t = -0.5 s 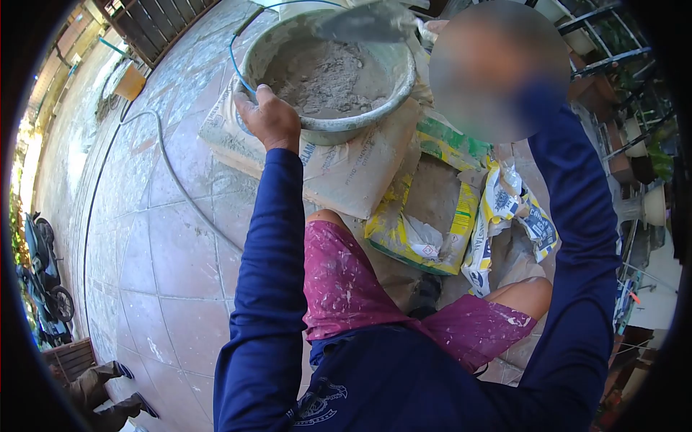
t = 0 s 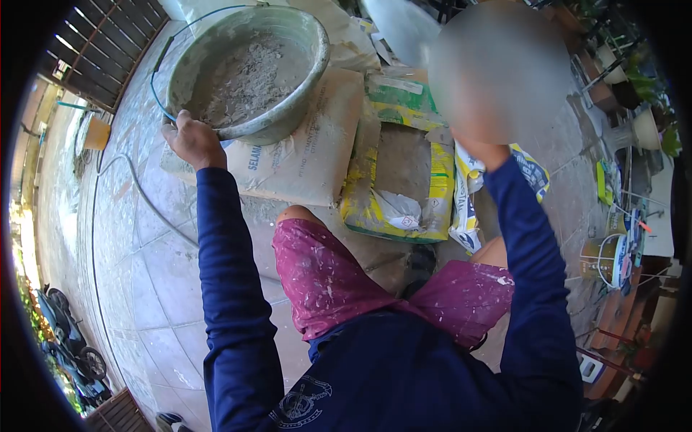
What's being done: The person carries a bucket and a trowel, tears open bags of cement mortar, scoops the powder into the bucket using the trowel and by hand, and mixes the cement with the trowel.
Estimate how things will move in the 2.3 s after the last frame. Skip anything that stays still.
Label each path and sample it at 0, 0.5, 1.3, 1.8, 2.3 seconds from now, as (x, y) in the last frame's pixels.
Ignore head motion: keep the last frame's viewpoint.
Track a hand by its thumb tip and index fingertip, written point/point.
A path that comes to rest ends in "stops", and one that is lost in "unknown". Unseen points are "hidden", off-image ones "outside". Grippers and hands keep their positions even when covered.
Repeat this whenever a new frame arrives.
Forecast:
green bucket with wet mortar: (249, 76) (249, 77) (267, 5) (255, 9) (229, 174)
metal trowel: (405, 30) (414, 163) (414, 114) (414, 114) hidden
left hand: (182, 115)/(179, 109) (195, 121)/(189, 114) outside/(218, 5) (245, 7)/(242, 27) (223, 156)/(217, 173)
right hand: (440, 109)/(447, 79) (429, 208)/(429, 201) (538, 306)/(536, 296) (449, 413)/(442, 403) (462, 365)/(471, 338)

